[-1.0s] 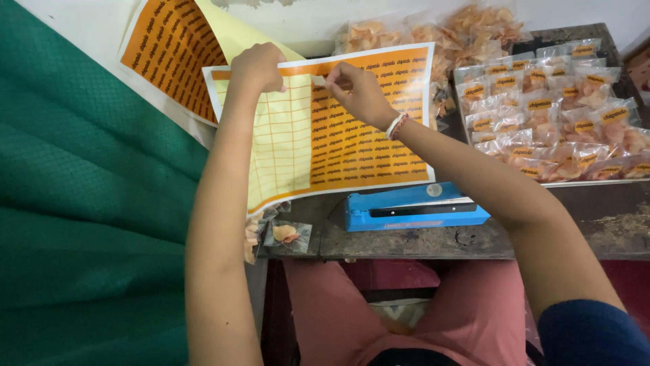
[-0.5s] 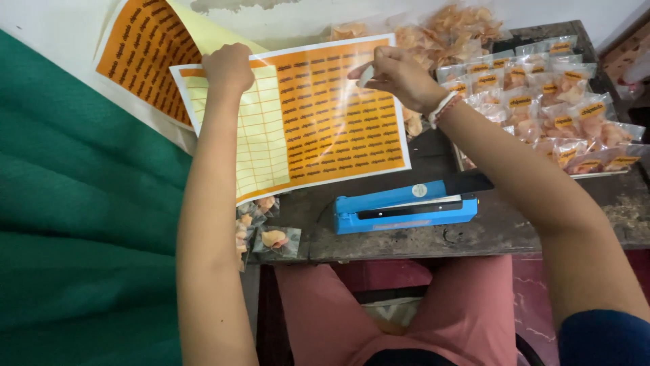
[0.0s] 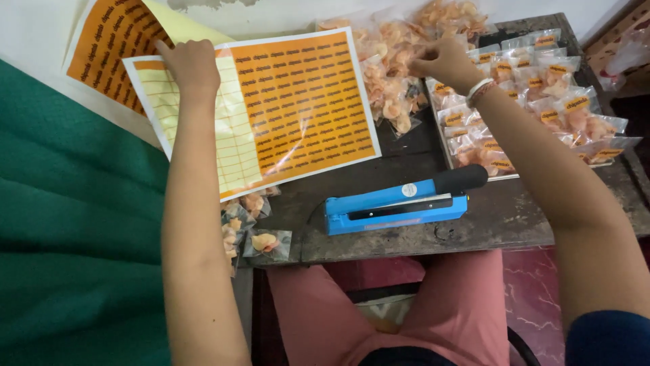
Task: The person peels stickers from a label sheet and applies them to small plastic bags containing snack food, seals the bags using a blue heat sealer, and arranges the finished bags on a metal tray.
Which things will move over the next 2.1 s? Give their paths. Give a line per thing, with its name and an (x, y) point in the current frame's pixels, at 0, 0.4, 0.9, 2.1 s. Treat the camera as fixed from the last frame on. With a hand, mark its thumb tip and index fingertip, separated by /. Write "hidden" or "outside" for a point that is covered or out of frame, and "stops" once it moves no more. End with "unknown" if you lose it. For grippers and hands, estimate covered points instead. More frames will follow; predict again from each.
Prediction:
orange label sheet, partly peeled: (260, 110) (245, 113) (252, 117) (268, 150)
small orange sticker: (430, 54) (410, 62) hidden (369, 56)
small clear snack bag: (382, 83) (382, 83) (382, 83) (358, 80)
left hand: (196, 68)/(207, 75) (187, 60)/(195, 69) (189, 65)/(196, 66) (357, 82)/(349, 67)
right hand: (404, 64)/(412, 74) (402, 69)/(404, 69) (377, 85)/(387, 86) (372, 65)/(367, 42)

